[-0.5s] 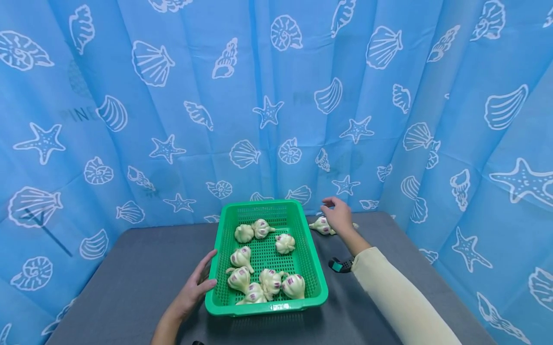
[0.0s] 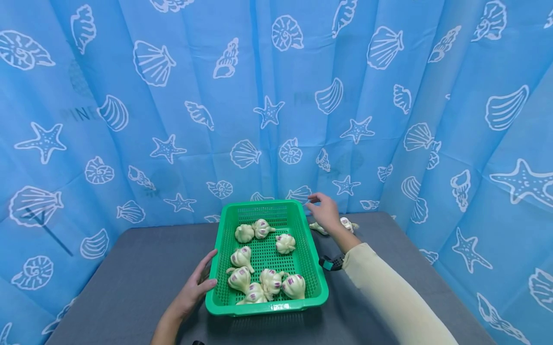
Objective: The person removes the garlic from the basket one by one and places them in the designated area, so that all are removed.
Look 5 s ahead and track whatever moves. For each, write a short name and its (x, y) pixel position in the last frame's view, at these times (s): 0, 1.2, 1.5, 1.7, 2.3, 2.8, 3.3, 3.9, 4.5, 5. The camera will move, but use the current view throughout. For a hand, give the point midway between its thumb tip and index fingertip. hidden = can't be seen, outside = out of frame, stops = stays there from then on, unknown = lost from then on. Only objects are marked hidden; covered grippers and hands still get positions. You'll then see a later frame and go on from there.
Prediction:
white garlic bulb with purple streaks: (286, 243) (286, 243) (286, 243) (286, 243) (279, 248) (276, 247) (275, 246) (272, 248) stops
right hand: (312, 200) (280, 224) (277, 231) (276, 234) (272, 246) (271, 236) (275, 238) (273, 242) stops

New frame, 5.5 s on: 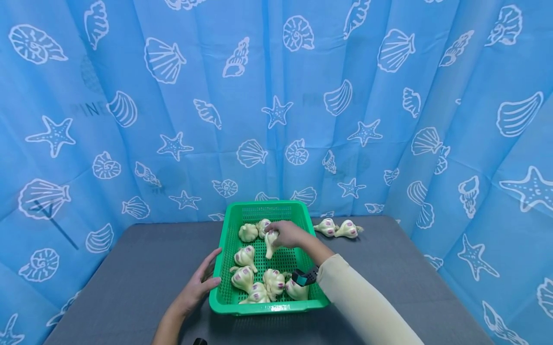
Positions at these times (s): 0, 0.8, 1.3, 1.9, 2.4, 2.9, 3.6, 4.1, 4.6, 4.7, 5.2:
white garlic bulb with purple streaks: (272, 240) (289, 241) (297, 237) (323, 227) (344, 225) (359, 225) (374, 233) (380, 236) stops
right hand: (274, 238) (290, 239) (300, 235) (330, 226) (353, 223) (367, 224) (384, 233) (388, 237) stops

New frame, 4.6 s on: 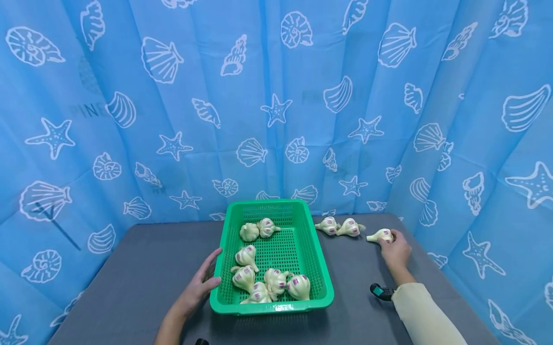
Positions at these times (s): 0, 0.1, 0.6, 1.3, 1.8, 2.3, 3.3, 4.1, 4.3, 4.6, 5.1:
white garlic bulb with purple streaks: (384, 236) (383, 236) (382, 236) (381, 234) (374, 230) (368, 227) stops
right hand: (392, 236) (392, 236) (392, 236) (391, 235) (388, 234) (383, 233) (381, 212) (349, 191) (340, 190) (329, 190) (315, 190)

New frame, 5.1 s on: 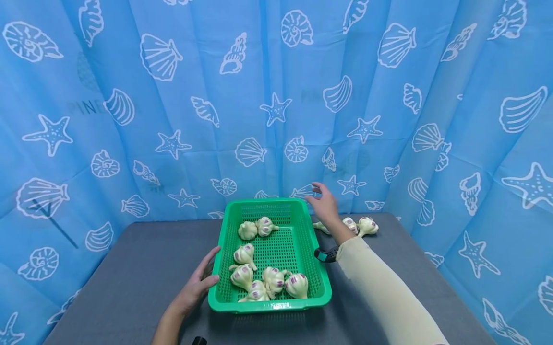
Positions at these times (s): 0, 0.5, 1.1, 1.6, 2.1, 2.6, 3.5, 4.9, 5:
white garlic bulb with purple streaks: (265, 226) (265, 226) (265, 226) (265, 226) (264, 225) (264, 227) (264, 231) (261, 238) (260, 235)
right hand: (314, 189) (297, 195) (282, 206) (272, 218) (268, 221) (266, 223) (264, 233) stops

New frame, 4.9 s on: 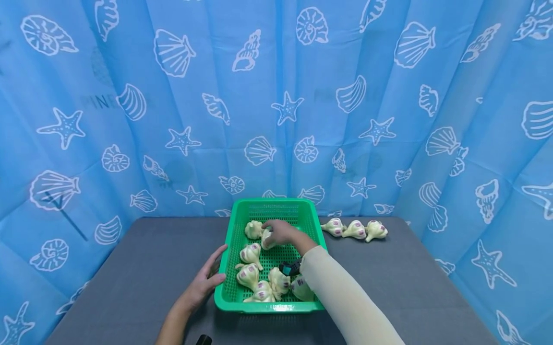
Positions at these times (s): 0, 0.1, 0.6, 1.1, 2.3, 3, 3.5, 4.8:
white garlic bulb with purple streaks: (269, 238) (268, 235) (269, 227) (274, 221) (300, 206) (322, 201) (332, 209) (336, 236)
right hand: (267, 235) (267, 233) (269, 225) (275, 219) (302, 204) (326, 199) (336, 206) (339, 231)

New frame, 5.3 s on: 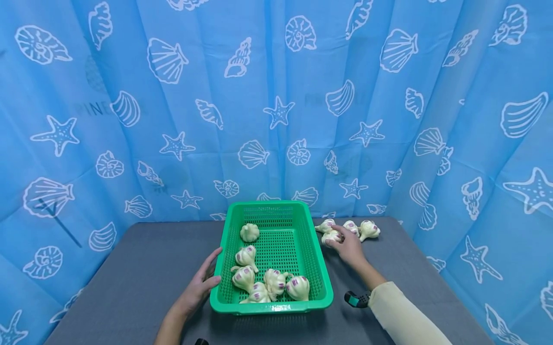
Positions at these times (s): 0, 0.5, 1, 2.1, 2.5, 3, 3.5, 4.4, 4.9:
right hand: (334, 233) (335, 234) (335, 236) (350, 217) (343, 206) (326, 198) (309, 196) (284, 208) (268, 227)

